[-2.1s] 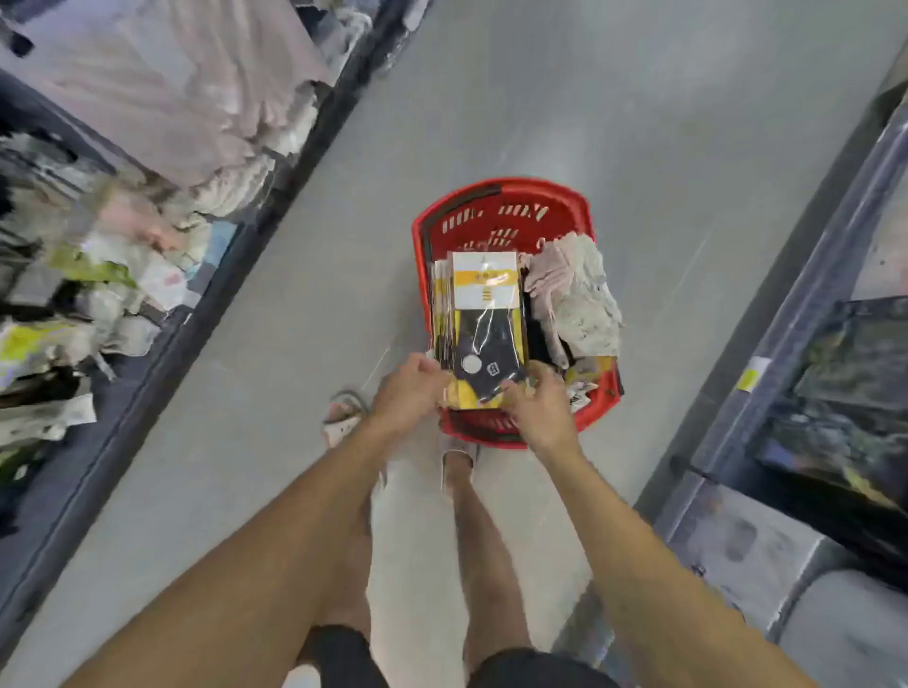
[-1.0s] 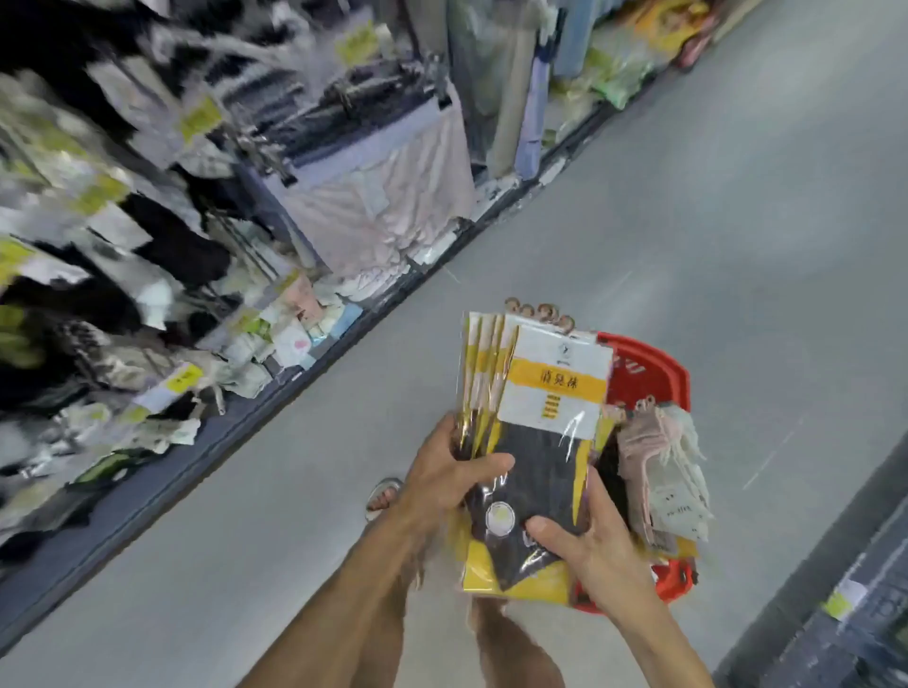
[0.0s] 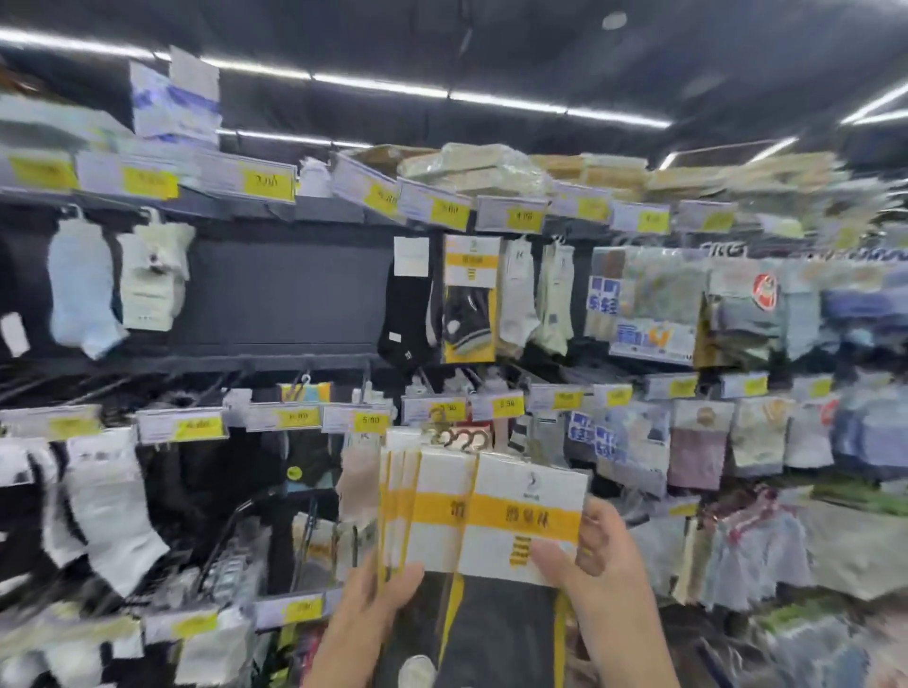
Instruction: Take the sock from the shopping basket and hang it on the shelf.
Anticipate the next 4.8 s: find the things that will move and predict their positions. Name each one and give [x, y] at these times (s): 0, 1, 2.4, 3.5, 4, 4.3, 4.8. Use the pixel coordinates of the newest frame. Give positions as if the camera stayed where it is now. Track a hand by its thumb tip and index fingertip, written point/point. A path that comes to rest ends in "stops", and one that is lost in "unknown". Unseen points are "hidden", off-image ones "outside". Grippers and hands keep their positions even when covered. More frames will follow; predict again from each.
black socks in yellow-white packets: [504, 589] [550, 352] [496, 275] hidden hidden hidden hidden
black socks in yellow-white packets: hidden [447, 403] [498, 379] [504, 305] [487, 298] [494, 282] [494, 282]
black socks in yellow-white packets: hidden hidden hidden [456, 399] [465, 403] [473, 393] [516, 352]
left hand: [418, 581]/[412, 537] [430, 370]/[431, 373] [461, 349]/[463, 343] [445, 355]/[438, 351] [451, 357]/[446, 354] [457, 352]/[454, 350] [460, 360]/[458, 365]
right hand: [517, 548]/[548, 504] [557, 299]/[559, 292] [504, 351]/[508, 325] [511, 273]/[508, 251] [500, 279]/[505, 258] [488, 329]/[482, 299] [519, 295]/[523, 284]

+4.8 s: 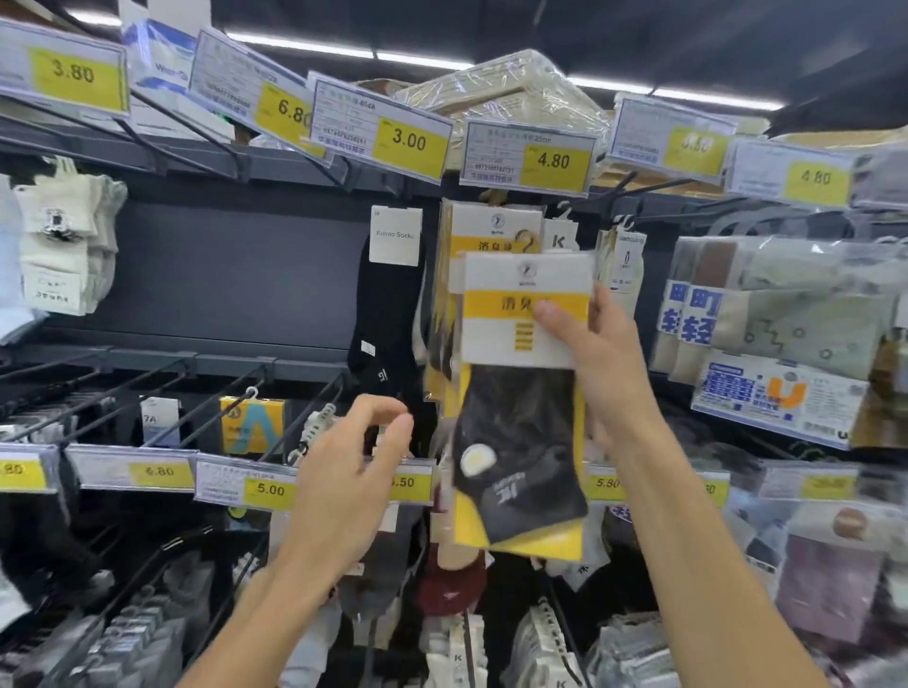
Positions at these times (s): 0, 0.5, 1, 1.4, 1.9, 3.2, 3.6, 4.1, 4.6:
black socks in yellow-white packets: [522, 404] [496, 311] [473, 324] stops
left hand: [410, 416]/[416, 418] [413, 448]/[405, 464] [418, 477]/[420, 456] outside unknown
right hand: [535, 305]/[545, 287] [519, 239]/[524, 228] [539, 356]/[550, 328] outside unknown

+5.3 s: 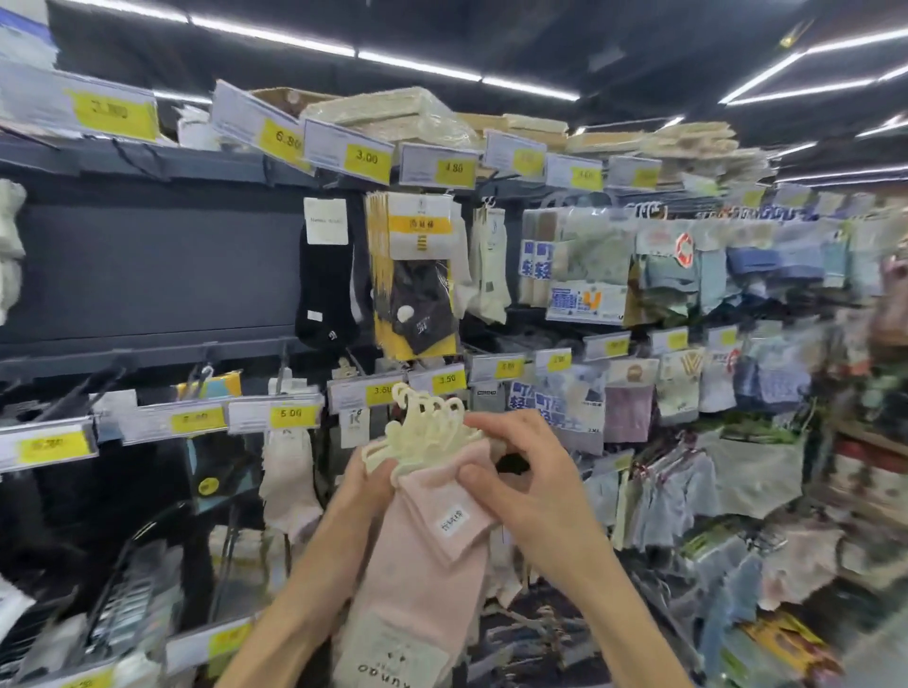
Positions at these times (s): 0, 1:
bunch of pastel socks on hangers: [421, 546] [535, 562]
left hand: [410, 470]/[426, 450] [514, 524]/[489, 523]
right hand: [457, 465]/[458, 418] [538, 517]/[544, 500]

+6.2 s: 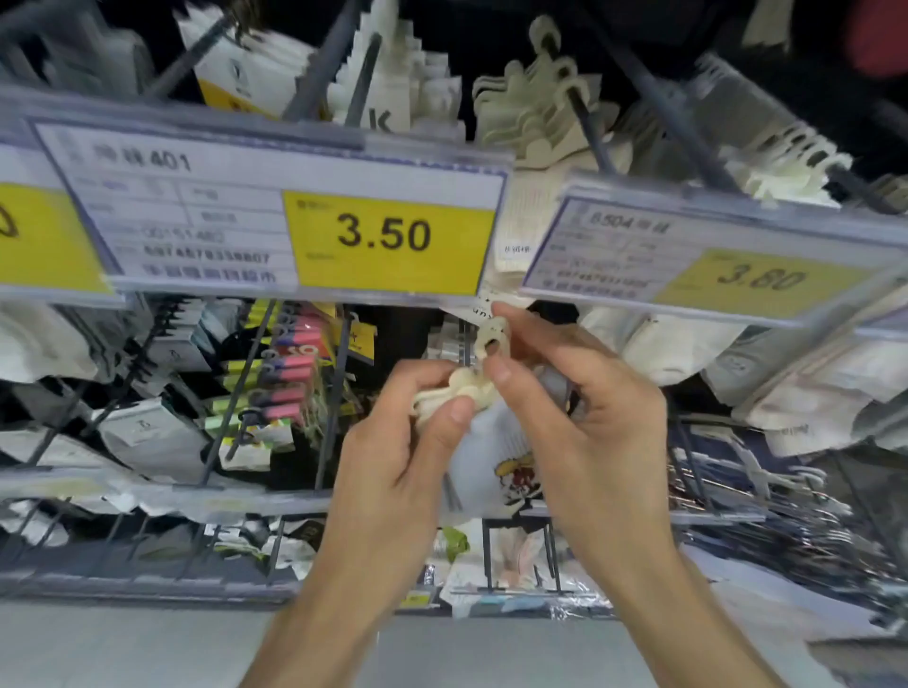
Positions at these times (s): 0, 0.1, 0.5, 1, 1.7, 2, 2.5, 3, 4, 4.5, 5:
bunch of pastel socks on hangers: [494, 447] [510, 433] [520, 363] [531, 290] hidden hidden hidden hidden hidden hidden hidden
left hand: [466, 395]/[476, 383] [486, 388]/[494, 367] [459, 455]/[447, 416] [462, 535]/[465, 494] outside outside outside outside outside outside outside
right hand: [489, 362]/[492, 308] [506, 359]/[501, 329] unknown

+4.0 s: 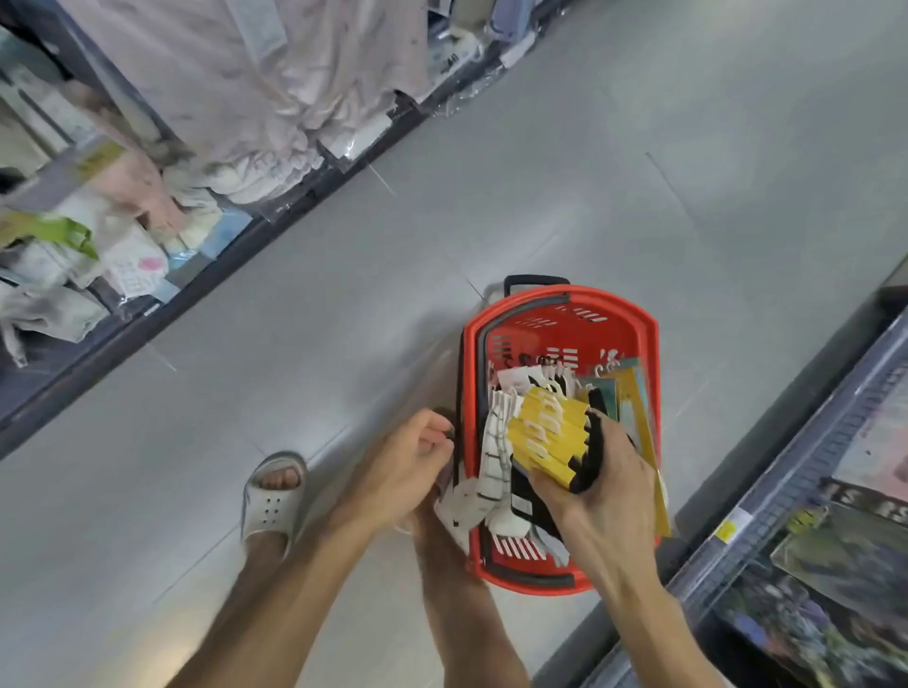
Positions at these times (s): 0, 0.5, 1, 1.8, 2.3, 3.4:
bunch of black socks with yellow labels: [556, 447] outside [253, 462] [205, 394] outside outside
black socks with yellow labels: hidden [208, 618] [600, 435] [530, 367] outside hidden
left hand: [446, 439]/[454, 423] outside [260, 418]/[265, 388] [205, 347]/[210, 321] outside outside
right hand: [523, 463]/[565, 408] outside/[34, 289] [601, 419]/[606, 413] [531, 367]/[532, 341] outside outside

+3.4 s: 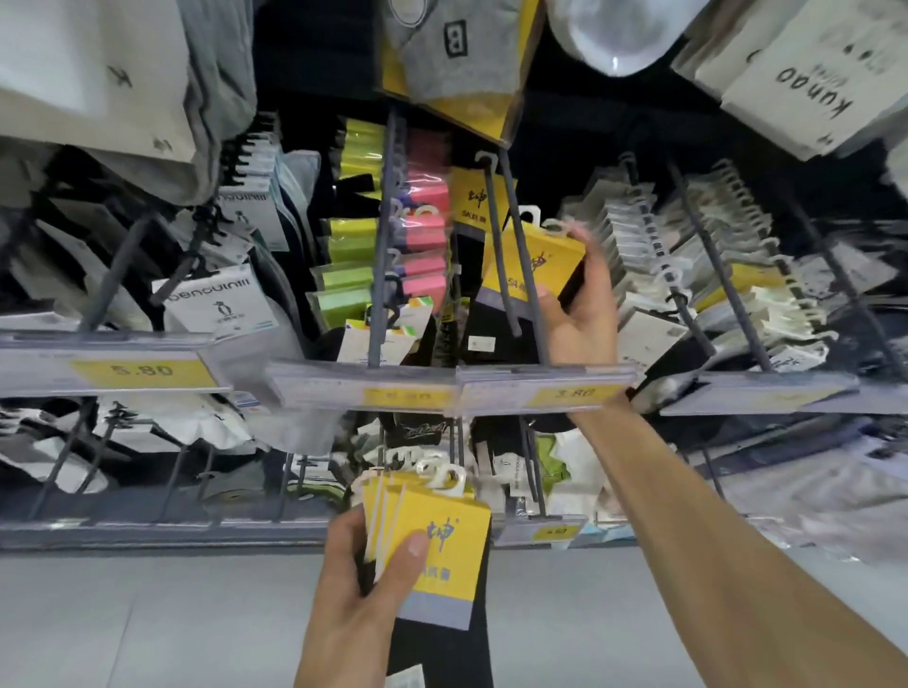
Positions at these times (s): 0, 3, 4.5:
bunch of black socks with yellow labels: [433, 596] [493, 550] [444, 557]
black socks with yellow labels: [518, 298] [485, 224] [485, 224]
left hand: [421, 540]/[404, 507] [454, 485]/[451, 474] [453, 500]/[437, 482]
right hand: [534, 287]/[559, 229] [493, 511]/[498, 464] [489, 414]/[509, 379]

